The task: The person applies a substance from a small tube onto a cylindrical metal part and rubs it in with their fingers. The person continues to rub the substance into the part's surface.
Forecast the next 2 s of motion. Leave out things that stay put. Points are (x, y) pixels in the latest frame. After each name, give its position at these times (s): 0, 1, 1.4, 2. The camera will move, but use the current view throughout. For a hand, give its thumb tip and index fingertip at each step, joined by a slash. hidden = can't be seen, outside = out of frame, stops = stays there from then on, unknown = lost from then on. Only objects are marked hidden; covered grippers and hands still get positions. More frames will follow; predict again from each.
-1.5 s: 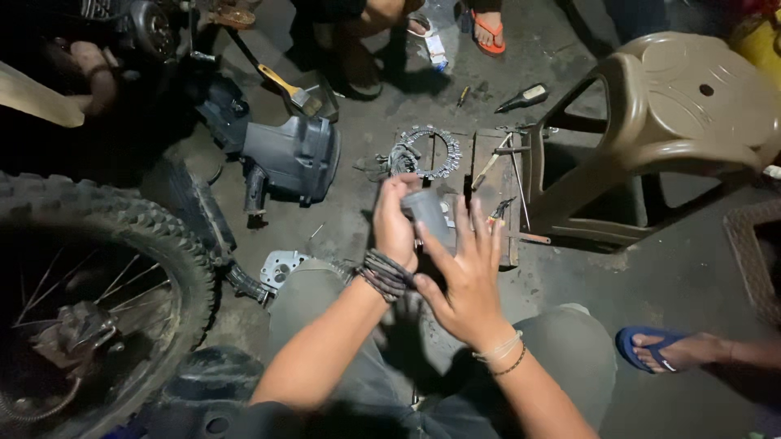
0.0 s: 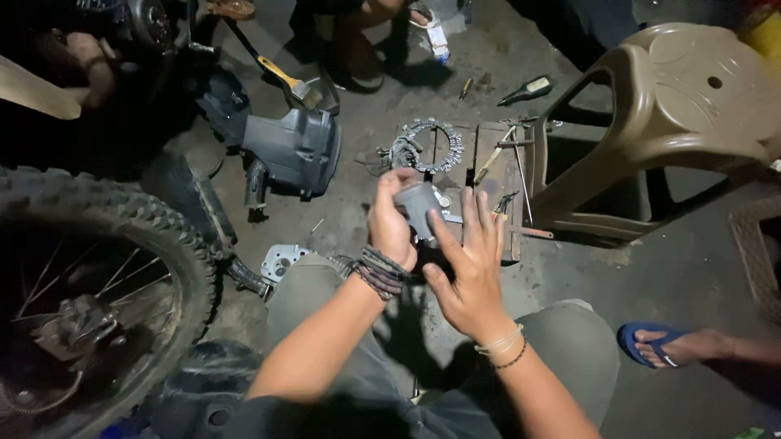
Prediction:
grey cylindrical metal piston: (421, 210) (431, 227) (430, 226) (437, 232)
left hand: (399, 182)/(414, 172) (414, 192)/(433, 187) (410, 188)/(431, 182) (424, 194)/(448, 187)
right hand: (422, 264)/(429, 212) (431, 256)/(446, 199) (432, 266)/(448, 204) (436, 261)/(458, 196)

